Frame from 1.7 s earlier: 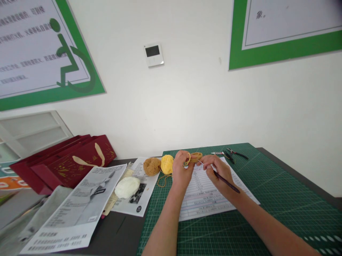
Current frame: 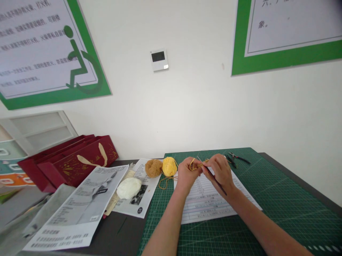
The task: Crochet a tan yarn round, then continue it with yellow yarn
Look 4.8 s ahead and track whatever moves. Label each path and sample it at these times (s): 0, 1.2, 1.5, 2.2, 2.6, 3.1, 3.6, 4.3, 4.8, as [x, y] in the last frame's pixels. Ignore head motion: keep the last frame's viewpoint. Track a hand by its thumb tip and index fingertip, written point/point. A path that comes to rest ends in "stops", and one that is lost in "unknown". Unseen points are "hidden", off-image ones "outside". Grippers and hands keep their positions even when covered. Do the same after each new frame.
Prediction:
dark-handled crochet hook: [215, 179] [223, 160] [229, 157] [215, 159] [217, 158] [211, 161] [216, 170] [211, 167] [211, 175]
tan crocheted round: [199, 165] [212, 173] [218, 167] [214, 177] [215, 177] [208, 180] [199, 168] [200, 174] [200, 170]
yellow yarn strand: [192, 164] [192, 158] [194, 164] [191, 163] [195, 162] [188, 156] [186, 156] [193, 157] [191, 156]
left hand: [204, 169]/[202, 167] [181, 155]/[183, 160] [163, 157]/[162, 155] [181, 162]/[171, 142] [192, 166]/[199, 166] [198, 165]/[190, 146] [195, 163]/[186, 148] [193, 166]/[196, 150] [197, 166]/[193, 150]
right hand: [205, 166]/[205, 167] [207, 158]/[209, 165] [213, 154]/[214, 159] [204, 163]/[206, 168] [206, 162]/[208, 169] [200, 166]/[202, 172] [204, 164]/[205, 164] [200, 167]/[199, 167] [202, 169]/[199, 170]

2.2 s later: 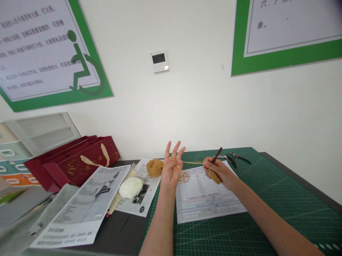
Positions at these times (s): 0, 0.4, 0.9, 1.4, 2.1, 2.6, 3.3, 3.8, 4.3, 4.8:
dark-handled crochet hook: [215, 158] [217, 157] [212, 160] [217, 169] [212, 166] [211, 174] [219, 183] [221, 160] [225, 157] [217, 159]
tan crocheted round: [214, 176] [215, 175] [208, 179] [200, 167] [200, 173] [201, 169] [204, 169] [205, 170] [204, 175] [206, 172]
yellow yarn strand: [191, 162] [195, 161] [188, 156] [187, 156] [194, 156] [191, 155] [198, 160] [196, 159] [197, 159] [194, 158]
left hand: [182, 161]/[172, 142] [192, 165]/[199, 166] [198, 164]/[190, 146] [196, 163]/[187, 148] [193, 165]/[196, 150] [197, 166]/[193, 150] [203, 166]/[202, 156] [201, 168]/[201, 153] [200, 170]/[202, 154] [201, 168]/[198, 152]
right hand: [205, 163]/[207, 167] [206, 161]/[208, 168] [201, 165]/[203, 172] [204, 164]/[206, 163] [201, 167]/[200, 166] [203, 168]/[200, 169] [207, 168]/[203, 170] [212, 162]/[212, 163] [216, 161]/[214, 161] [207, 161]/[209, 164]

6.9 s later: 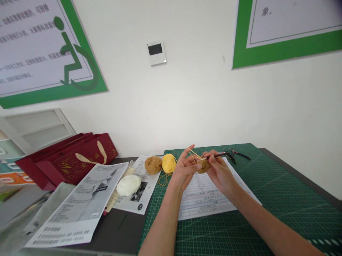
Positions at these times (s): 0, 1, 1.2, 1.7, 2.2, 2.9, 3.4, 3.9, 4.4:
yellow yarn strand: [194, 153] [188, 161] [190, 162] [193, 153] [191, 153] [191, 153] [192, 153] stops
left hand: [202, 167]/[194, 146] [178, 151]/[179, 164] [189, 155]/[185, 168] [197, 160]/[193, 145] [197, 160]/[190, 146] [199, 163]/[193, 147] [201, 164]/[192, 146] [200, 165]/[195, 148] [197, 162]/[196, 151]
right hand: [212, 157]/[210, 159] [208, 157]/[207, 160] [208, 157]/[207, 159] [209, 156]/[208, 158] [207, 157]/[207, 159] [207, 157]/[207, 158] [206, 157]/[204, 159] [207, 157]/[207, 158] [205, 159]/[204, 161]

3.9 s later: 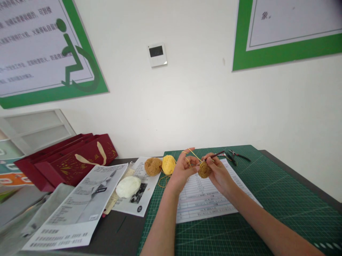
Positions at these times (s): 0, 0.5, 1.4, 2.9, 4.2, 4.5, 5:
dark-handled crochet hook: [214, 156] [210, 157] [212, 157] [222, 160] [224, 156] [219, 162] [228, 162]
tan crocheted round: [204, 169] [203, 173] [204, 174] [206, 172] [204, 177] [202, 172] [207, 174]
left hand: [201, 167]/[196, 149] [198, 164]/[196, 153] [198, 167]/[198, 157] [202, 168]/[197, 150] [200, 172]/[201, 151] [201, 169]/[195, 147] [203, 169]/[203, 153]
right hand: [208, 159]/[207, 160] [206, 161]/[205, 162] [203, 163]/[202, 164] [211, 161]/[211, 162] [218, 158]/[215, 160] [207, 161]/[209, 163] [215, 162]/[214, 162]

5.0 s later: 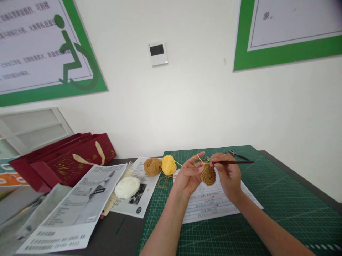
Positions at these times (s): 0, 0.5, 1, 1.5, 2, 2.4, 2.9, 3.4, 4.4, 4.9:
dark-handled crochet hook: [230, 162] [226, 162] [231, 160] [223, 158] [226, 167] [224, 165] [223, 164] [224, 154] [230, 154] [219, 175]
right hand: [216, 162]/[215, 162] [212, 161]/[215, 164] [218, 161]/[216, 162] [211, 160]/[213, 161] [212, 165]/[211, 165] [211, 164]/[210, 164] [211, 163]/[209, 164] [222, 153]/[219, 160] [225, 154]/[223, 161] [207, 167]/[207, 170]

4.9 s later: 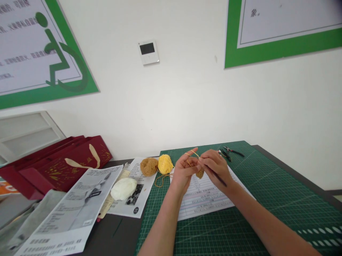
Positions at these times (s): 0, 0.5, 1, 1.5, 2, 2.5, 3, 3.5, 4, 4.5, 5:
dark-handled crochet hook: [213, 171] [222, 150] [217, 159] [220, 156] [217, 151] [221, 152] [214, 153] [212, 170] [218, 150] stops
tan crocheted round: [200, 171] [200, 174] [200, 171] [202, 173] [198, 176] [200, 178] [199, 171] [200, 173] [203, 177] [203, 180] [201, 181]
yellow yarn strand: [195, 154] [198, 158] [196, 156] [198, 157] [197, 159] [197, 160] [195, 161] [191, 155] [194, 158] stops
left hand: [202, 168]/[197, 149] [197, 170]/[202, 157] [202, 168]/[199, 152] [201, 171]/[202, 156] [195, 173]/[199, 160] [196, 174]/[201, 160] [201, 170]/[194, 162] [201, 173]/[192, 146] [197, 175]/[200, 151] [197, 177]/[202, 154] [194, 177]/[202, 155]
right hand: [201, 164]/[200, 167] [216, 151]/[213, 154] [203, 159]/[206, 160] [210, 156]/[209, 157] [213, 150]/[212, 156] [212, 156]/[211, 157] [204, 154]/[207, 160] [201, 165]/[199, 167] [215, 150]/[211, 155] stops

